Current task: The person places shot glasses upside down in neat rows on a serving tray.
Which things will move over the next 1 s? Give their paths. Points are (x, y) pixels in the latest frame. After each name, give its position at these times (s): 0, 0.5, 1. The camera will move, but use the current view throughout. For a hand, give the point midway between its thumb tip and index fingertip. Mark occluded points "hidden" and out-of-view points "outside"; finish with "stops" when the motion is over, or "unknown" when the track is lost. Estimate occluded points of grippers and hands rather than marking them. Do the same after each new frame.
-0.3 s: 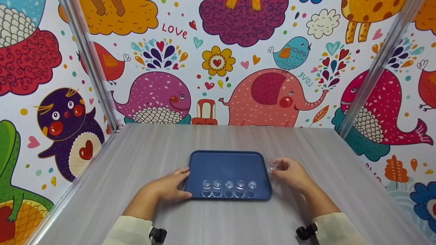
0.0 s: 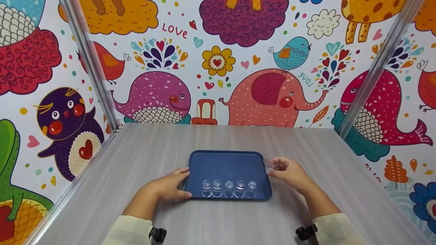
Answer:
clear shot glass: (270, 165) (264, 168) (264, 176)

